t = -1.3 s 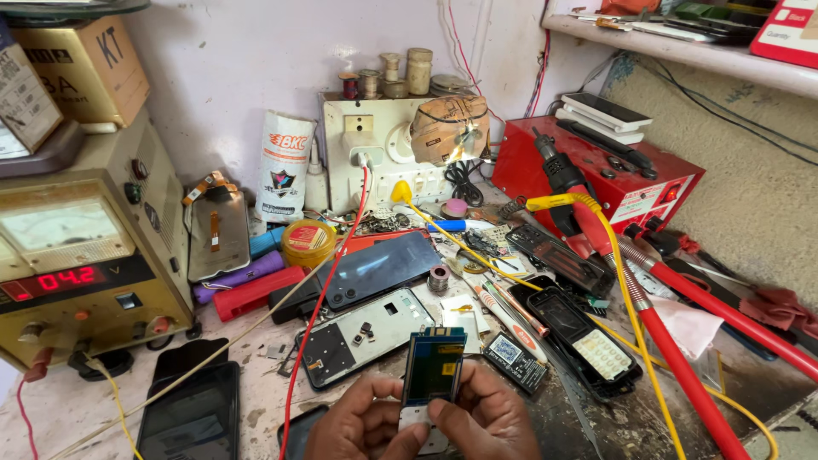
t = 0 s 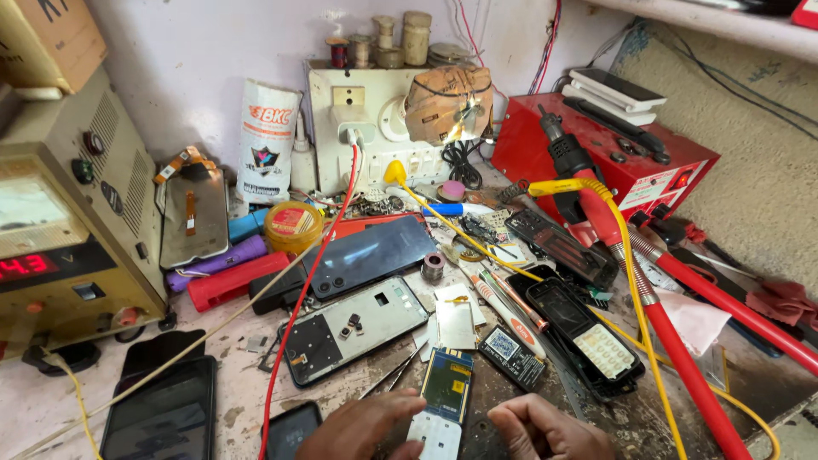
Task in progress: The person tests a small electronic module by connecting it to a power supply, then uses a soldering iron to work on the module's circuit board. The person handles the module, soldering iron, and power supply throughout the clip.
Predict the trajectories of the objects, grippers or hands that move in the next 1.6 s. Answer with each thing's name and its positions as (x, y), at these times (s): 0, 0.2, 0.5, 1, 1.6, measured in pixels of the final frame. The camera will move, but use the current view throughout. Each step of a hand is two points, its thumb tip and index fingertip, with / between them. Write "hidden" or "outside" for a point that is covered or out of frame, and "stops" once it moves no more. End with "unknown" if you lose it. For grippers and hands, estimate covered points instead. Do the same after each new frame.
left hand: (417, 448)/(415, 404) (396, 428)/(398, 411) (387, 412)/(381, 359) outside/(296, 424) outside/(304, 409)
right hand: (495, 410)/(504, 419) (496, 418)/(505, 415) (520, 415)/(511, 387) outside/(426, 402) (573, 408)/(575, 385)

